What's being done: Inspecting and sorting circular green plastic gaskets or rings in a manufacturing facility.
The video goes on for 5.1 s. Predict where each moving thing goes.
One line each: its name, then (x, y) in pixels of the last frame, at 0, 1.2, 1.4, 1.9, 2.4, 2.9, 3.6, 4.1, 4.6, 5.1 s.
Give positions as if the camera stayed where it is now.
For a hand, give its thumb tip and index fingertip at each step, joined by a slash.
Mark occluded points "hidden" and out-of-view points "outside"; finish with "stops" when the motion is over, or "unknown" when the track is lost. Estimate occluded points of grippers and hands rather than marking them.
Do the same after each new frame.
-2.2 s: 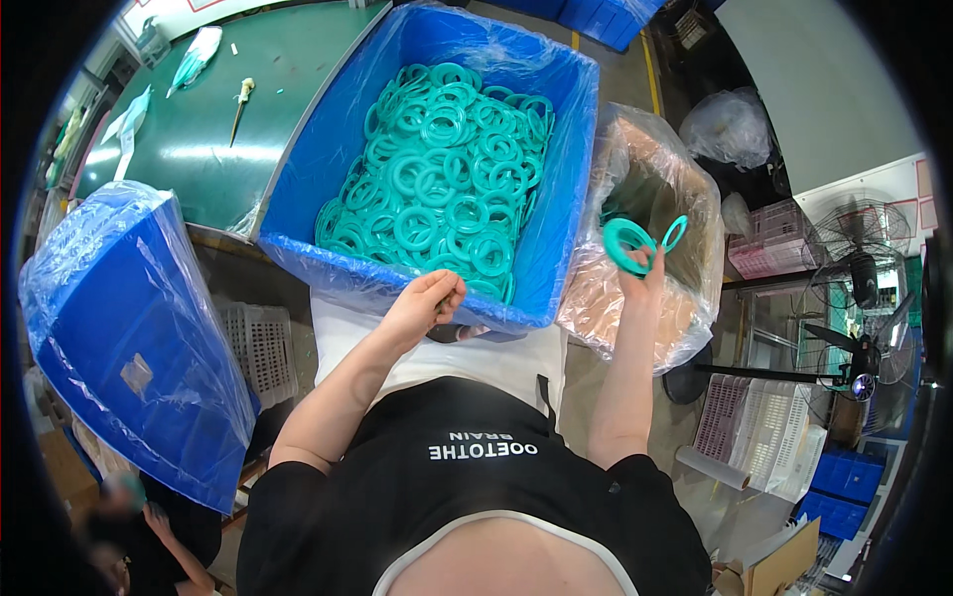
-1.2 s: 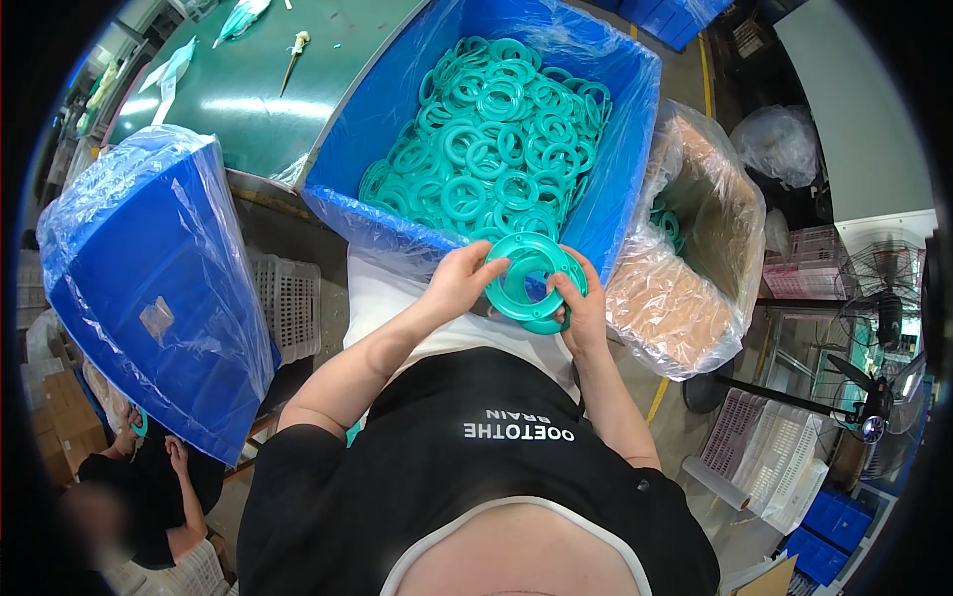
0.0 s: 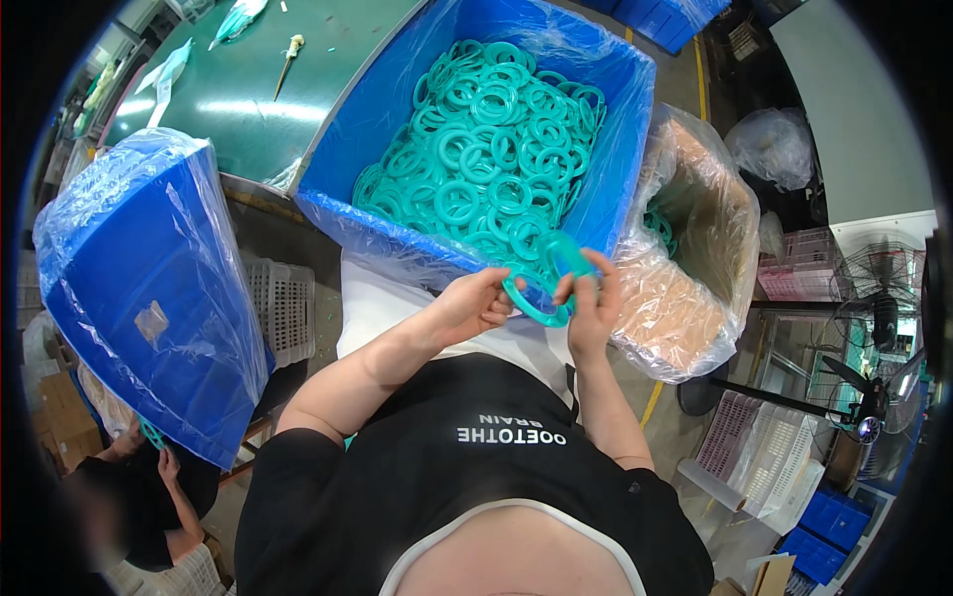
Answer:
bunch of green plastic rings: (551, 280) (517, 267) (537, 262) (561, 265) (529, 271) (520, 288) (522, 340) (526, 293) (525, 322) (519, 301)
left hand: (504, 268)/(520, 286) (480, 250)/(478, 251) (470, 228)/(467, 232) (492, 254)/(504, 261) (490, 257)/(505, 274) (497, 279)/(485, 279) (498, 261)/(500, 284) (494, 287)/(505, 289) (500, 289)/(517, 297) (474, 244)/(470, 257)
right hand: (579, 278)/(591, 251) (538, 285)/(551, 253) (572, 275)/(588, 248) (607, 245)/(595, 222) (551, 260)/(552, 240) (535, 274)/(542, 250) (533, 323)/(518, 279) (537, 288)/(540, 266) (539, 307)/(535, 285) (536, 292)/(539, 265)

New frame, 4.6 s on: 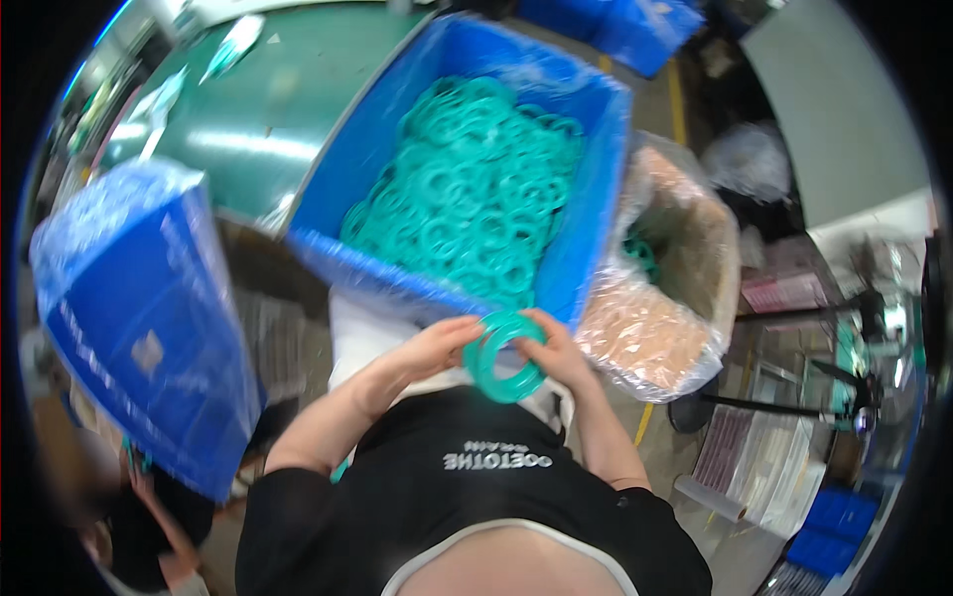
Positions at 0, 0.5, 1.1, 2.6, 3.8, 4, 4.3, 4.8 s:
bunch of green plastic rings: (505, 356) (497, 336) hidden hidden hidden hidden hidden hidden
left hand: (479, 327)/(495, 334) (452, 285)/(449, 298) (357, 357)/(365, 355) (315, 201)/(295, 159) stops
right hand: (517, 341)/(512, 320) (513, 327)/(515, 302) (617, 218)/(609, 217) (449, 262)/(444, 262) (467, 246)/(476, 218) (464, 237)/(479, 218) (451, 234)/(466, 218) (452, 250)/(459, 233)

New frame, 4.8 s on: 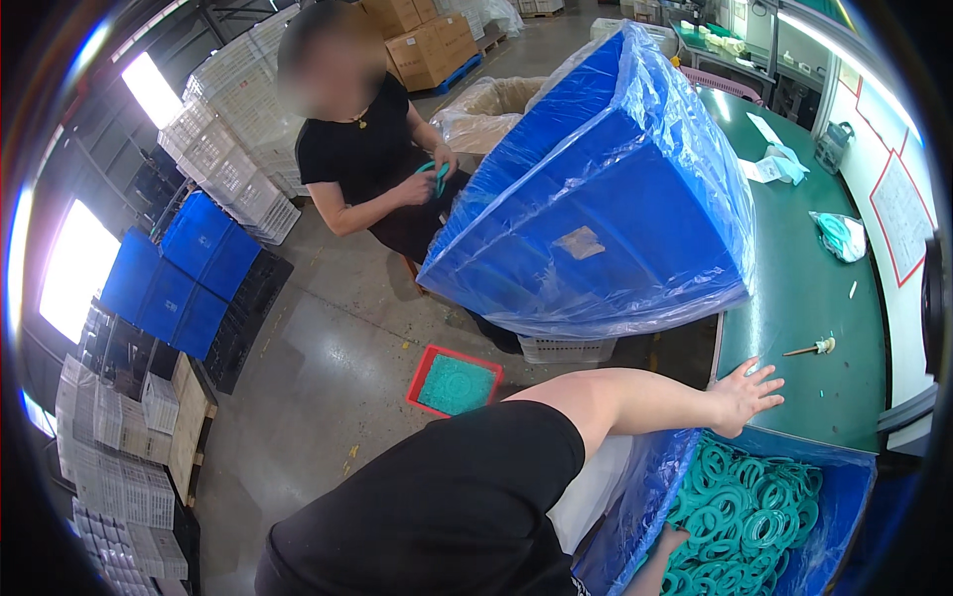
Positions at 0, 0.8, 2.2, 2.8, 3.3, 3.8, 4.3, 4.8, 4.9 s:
bunch of green plastic rings: hidden hidden hidden hidden (642, 572) (632, 556) (632, 588) stops
left hand: (739, 426)/(780, 399) (732, 406)/(773, 383) unknown
right hand: (665, 526)/(681, 530) (690, 541)/(702, 538) (671, 572)/(682, 568) (662, 588)/(668, 580) (651, 571)/(666, 570) (637, 554)/(658, 553) (636, 562)/(652, 562) (655, 548)/(666, 546) (661, 540)/(672, 538)

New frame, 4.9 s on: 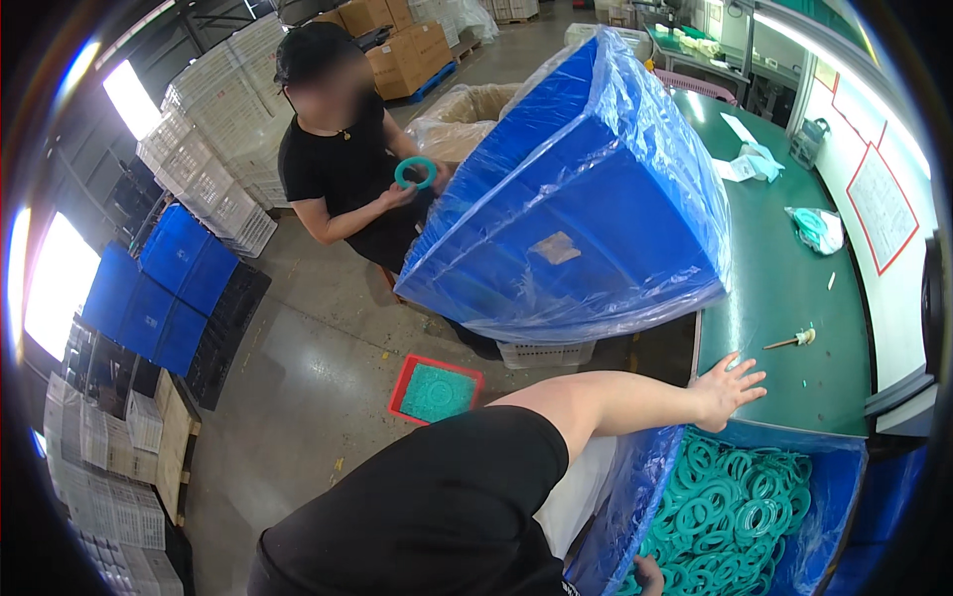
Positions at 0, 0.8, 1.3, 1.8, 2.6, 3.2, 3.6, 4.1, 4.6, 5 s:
bunch of green plastic rings: (631, 581) (659, 580) (680, 579) outside outside outside outside outside outside outside
green plastic ring: hidden hidden hidden hidden hidden (617, 586) (605, 592) outside hidden hidden
left hand: (723, 418)/(762, 390) (727, 415)/(765, 391) (735, 424)/(769, 403) (656, 577)/(660, 574) (637, 559)/(650, 555) (631, 569)/(630, 577) (613, 568)/(622, 564) (628, 564)/(619, 573) outside (631, 572)/(629, 570)

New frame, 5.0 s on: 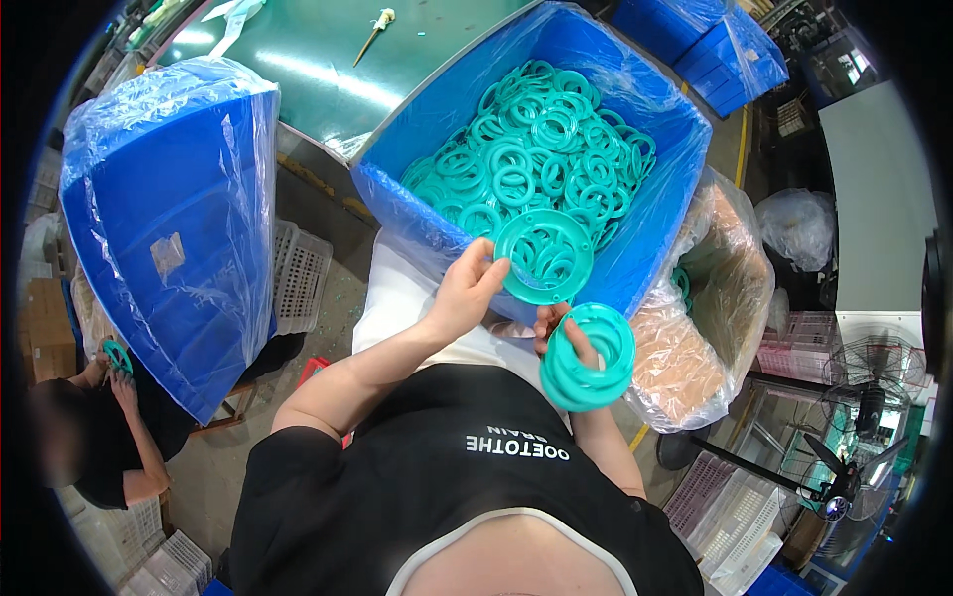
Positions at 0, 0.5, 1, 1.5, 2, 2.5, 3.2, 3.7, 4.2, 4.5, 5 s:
bunch of green plastic rings: (590, 358) (601, 371) (600, 375) (615, 379) (652, 373) (596, 362) (603, 370) (593, 382) (588, 364) (571, 358) (523, 363)
green plastic ring: (542, 256) (528, 334) (521, 349) (538, 357) (607, 321) hidden hidden hidden hidden hidden hidden
left hand: (509, 268)/(508, 269) (517, 282)/(527, 315) (530, 322)/(520, 322) (542, 309)/(539, 323) (525, 291)/(524, 311) (546, 313)/(553, 317) (524, 290)/(529, 313) (511, 276)/(508, 284) (542, 321)/(550, 312) (530, 315)/(532, 312) (515, 326)/(516, 310)
right hand: (566, 322)/(548, 303) (564, 332)/(555, 340) (555, 349)/(551, 355) (575, 351)/(569, 358) (635, 345)/(624, 340) (567, 335)/(543, 334) (576, 326)/(565, 332) (564, 336)/(556, 340) (551, 338)/(539, 339) (535, 334)/(518, 321) (507, 339)/(509, 326)

